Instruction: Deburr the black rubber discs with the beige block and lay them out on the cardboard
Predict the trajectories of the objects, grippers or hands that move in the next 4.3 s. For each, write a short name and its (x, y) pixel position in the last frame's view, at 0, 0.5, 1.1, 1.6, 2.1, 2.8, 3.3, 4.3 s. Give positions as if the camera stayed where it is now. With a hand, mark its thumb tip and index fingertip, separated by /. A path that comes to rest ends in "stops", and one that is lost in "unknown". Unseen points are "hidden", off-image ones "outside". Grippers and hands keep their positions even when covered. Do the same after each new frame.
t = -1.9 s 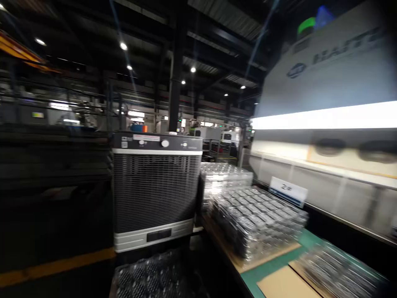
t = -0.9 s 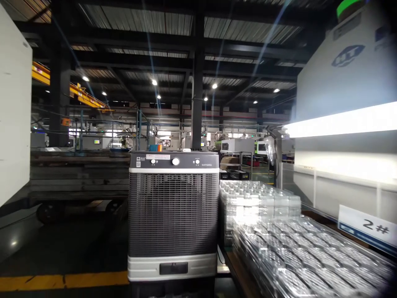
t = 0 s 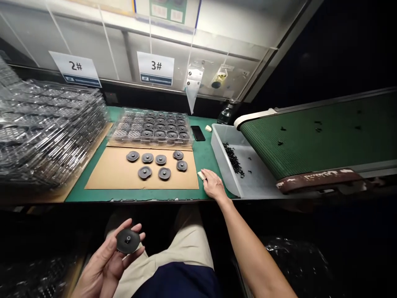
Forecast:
black rubber disc: (128, 241) (129, 234) (119, 242) (115, 242) (110, 244) (118, 252) (117, 260) (119, 252)
beige deburring block: (202, 175) (164, 202) (117, 246) (118, 241) (129, 220) (104, 238) (112, 241) (107, 242)
left hand: (116, 234)/(128, 222) (119, 236)/(126, 218) (112, 248)/(115, 223) (109, 250)/(111, 224) (94, 244)/(110, 222) (102, 248)/(113, 227) (107, 239)/(126, 234) (106, 241)/(121, 229)
right hand: (204, 178)/(203, 170) (171, 201)/(164, 202) (136, 244)/(145, 252) (135, 242)/(147, 250) (148, 218)/(145, 217) (135, 237)/(127, 234) (137, 243)/(139, 250) (132, 242)/(133, 247)

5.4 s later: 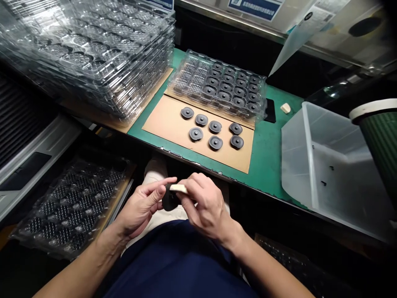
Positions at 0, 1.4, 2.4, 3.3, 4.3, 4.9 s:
black rubber disc: (171, 197) (166, 181) (169, 188) (102, 177) hidden hidden
beige deburring block: (179, 190) (172, 187) hidden (174, 197) (185, 203) (205, 210)
black rubber disc: (187, 113) (187, 113) (187, 113) (187, 113) (187, 113) (187, 140)
left hand: (166, 185)/(174, 179) (167, 195)/(159, 170) (175, 194)/(172, 170) (106, 172)/(104, 173) (167, 136)/(168, 132) (193, 144)/(193, 130)
right hand: (182, 192)/(181, 194) (172, 193)/(179, 202) (180, 192)/(183, 205) (172, 191)/(176, 192) (185, 195)/(183, 198) (208, 199)/(201, 202)

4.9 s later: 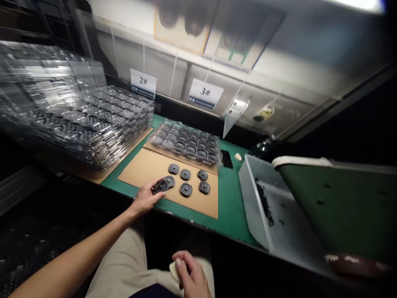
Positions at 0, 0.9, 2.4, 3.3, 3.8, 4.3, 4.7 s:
beige deburring block: (175, 271) (179, 237) (166, 259) (166, 242) (165, 254) (168, 251) (164, 259)
black rubber disc: (161, 186) (150, 240) (143, 246) (145, 253) (145, 252) (148, 255) (145, 253)
left hand: (165, 191)/(165, 177) (154, 245)/(153, 218) (145, 260)/(147, 224) (139, 242)/(150, 226) (139, 242)/(148, 227) (141, 245)/(151, 229) (138, 242)/(149, 229)
right hand: (177, 254)/(173, 260) (179, 238)/(179, 223) (167, 263)/(162, 267) (167, 254)/(164, 256) (164, 258)/(166, 269) (166, 259)/(164, 263) (165, 259)/(167, 271)

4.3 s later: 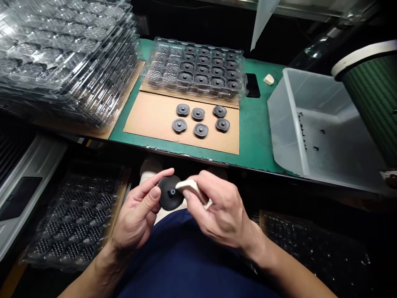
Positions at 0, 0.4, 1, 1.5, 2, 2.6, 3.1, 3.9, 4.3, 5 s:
beige deburring block: (189, 187) (186, 194) (174, 194) (172, 192) (174, 186) (158, 210) (166, 190) (168, 195) (174, 181) (170, 187)
black rubber disc: (171, 192) (167, 190) (168, 204) (163, 202) (158, 180) (160, 213) (151, 181) (162, 203) (164, 189) (155, 188)
left hand: (159, 185)/(168, 171) (156, 183)/(165, 171) (162, 188)/(176, 183) (157, 188)/(170, 182) (156, 190)/(149, 166) (157, 190)/(171, 196) (155, 196)/(139, 169) (162, 188)/(161, 185) (165, 207)/(155, 176) (151, 194)/(149, 172)
right hand: (189, 194)/(188, 198) (188, 194)/(191, 203) (181, 197)/(174, 194) (177, 194)/(174, 194) (171, 185)/(175, 196) (167, 207)/(156, 202) (165, 190)/(177, 200) (164, 195)/(170, 200) (168, 180)/(168, 185) (166, 186)/(163, 188)

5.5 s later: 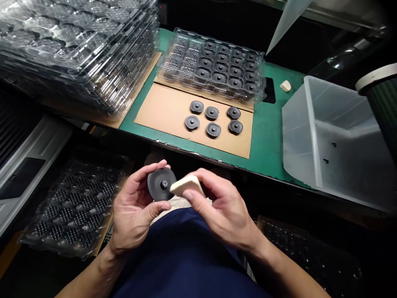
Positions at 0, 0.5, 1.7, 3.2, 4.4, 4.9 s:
beige deburring block: (187, 186) (184, 188) (182, 180) (176, 183) (182, 192) (179, 191)
black rubber disc: (162, 185) (161, 187) (167, 187) (160, 178) (160, 182) (167, 191)
left hand: (171, 201)/(155, 166) (157, 197)/(155, 164) (154, 178)/(165, 168) (156, 182)/(154, 162) (161, 175)/(163, 166) (168, 176)/(168, 179)
right hand: (186, 190)/(184, 191) (184, 192)/(183, 197) (183, 190)/(184, 192) (174, 181)/(183, 191) (182, 179)/(178, 186) (170, 196)/(176, 206)

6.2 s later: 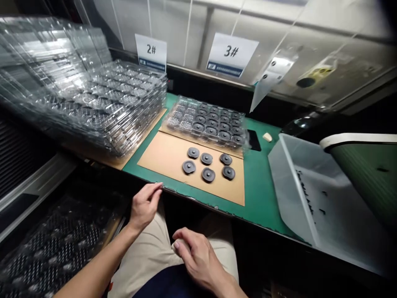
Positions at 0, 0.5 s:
beige deburring block: (176, 248) (209, 261)
left hand: (158, 191)/(162, 185) (195, 180)/(195, 168)
right hand: (178, 241)/(176, 244) (207, 255)/(204, 254)

